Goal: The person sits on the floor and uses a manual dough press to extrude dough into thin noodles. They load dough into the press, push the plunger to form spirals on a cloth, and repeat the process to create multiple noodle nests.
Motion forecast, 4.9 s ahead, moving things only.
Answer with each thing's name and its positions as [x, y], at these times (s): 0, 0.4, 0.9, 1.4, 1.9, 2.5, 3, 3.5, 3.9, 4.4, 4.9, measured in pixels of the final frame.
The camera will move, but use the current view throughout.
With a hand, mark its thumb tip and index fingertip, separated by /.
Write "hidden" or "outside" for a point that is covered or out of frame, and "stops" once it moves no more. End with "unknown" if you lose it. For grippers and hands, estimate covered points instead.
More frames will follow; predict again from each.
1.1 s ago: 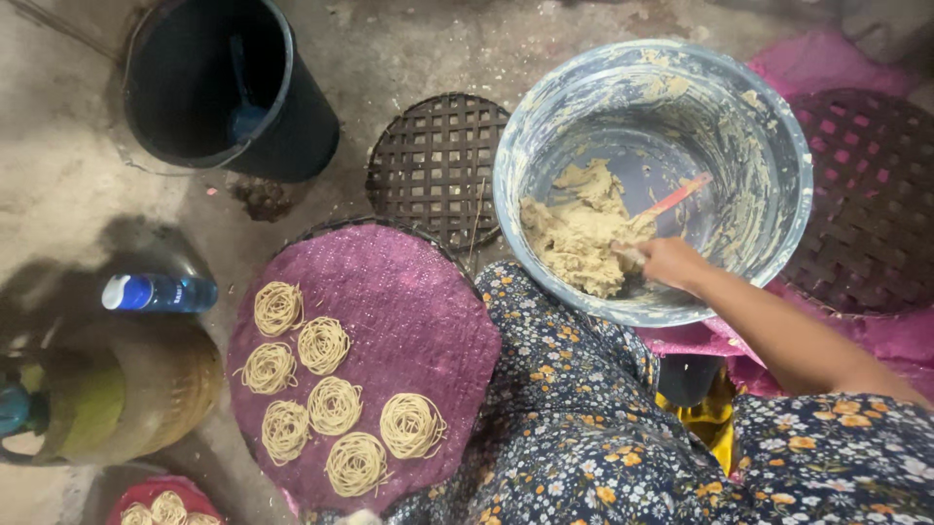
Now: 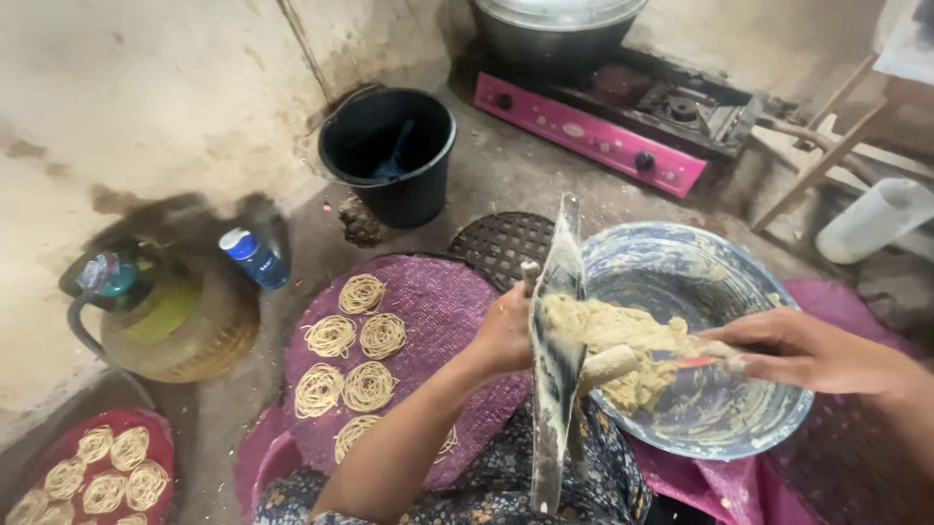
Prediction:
dough press base with cylinder: [558, 343] [562, 345] [510, 279] [518, 278] [518, 278] [324, 271] [225, 351] [280, 379] [286, 373] [342, 364] [426, 332]
wooden dough press plunger: [595, 376] [602, 371] [564, 329] [572, 305] [571, 320] [477, 281] [400, 383] [319, 300] [270, 356] [374, 313] [445, 298]
dough-covered wooden spatula: [679, 344] [665, 296] [655, 244] [648, 267] [594, 248] [632, 338] [556, 412] hidden hidden hidden hidden
lump of dough: [587, 321] [584, 310] [508, 255] [519, 251] [521, 254] [326, 251] [240, 333] [319, 374] [331, 376] hidden hidden
left hand: [573, 337]/[564, 303] [570, 336]/[565, 302] [526, 290]/[514, 266] [529, 264]/[520, 260] [523, 269]/[506, 244] [375, 262]/[368, 234] [295, 354]/[284, 314] [333, 386]/[309, 340] [348, 387]/[314, 348] [261, 382]/[250, 268] [261, 277]/[307, 252]
right hand: [743, 363]/[707, 329] [723, 311]/[684, 257] [730, 279]/[718, 254] [687, 311]/[696, 289] [636, 289]/[646, 270] [654, 334]/[649, 327] [459, 329]/[370, 362] [367, 359]/[297, 249] [341, 425]/[266, 354] [484, 356]/[447, 355] [529, 319]/[525, 348]

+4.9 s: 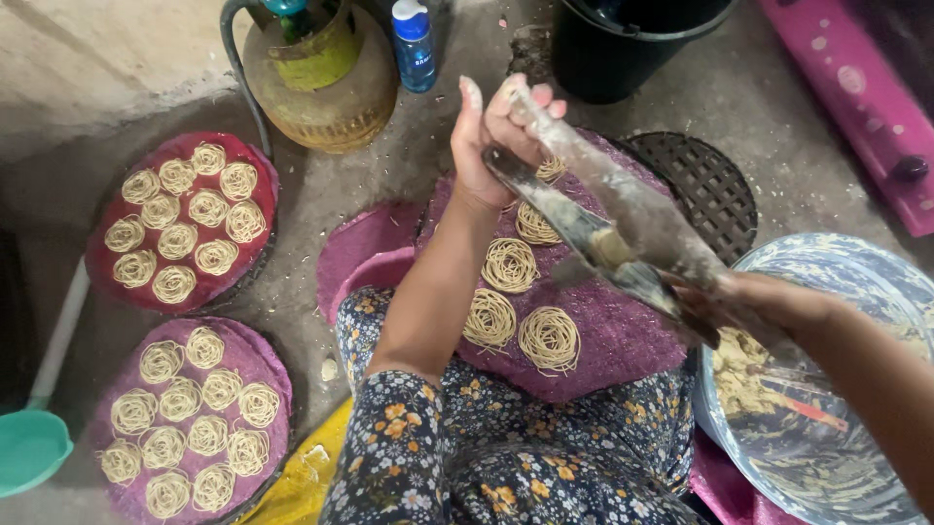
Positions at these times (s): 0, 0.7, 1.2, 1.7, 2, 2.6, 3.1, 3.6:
dough press base with cylinder: [595, 245] [588, 250] [586, 266] [594, 242] [614, 216] [635, 285] [636, 288] [632, 282]
wooden dough press plunger: [642, 222] [651, 247] [650, 271] [660, 259] [676, 235] [699, 290] stops
left hand: [456, 82]/[522, 79] [448, 95]/[494, 120] [452, 104]/[489, 147] [612, 230]/[623, 237] [582, 235]/[570, 241] [508, 75]/[609, 44] [515, 105]/[589, 86] [506, 89]/[597, 71]
right hand: [725, 298]/[668, 311] [727, 327]/[710, 317] [723, 361]/[705, 315] [725, 353]/[702, 313] [731, 336]/[704, 305] [765, 365]/[733, 343] [759, 372]/[745, 372] [762, 390]/[749, 359]

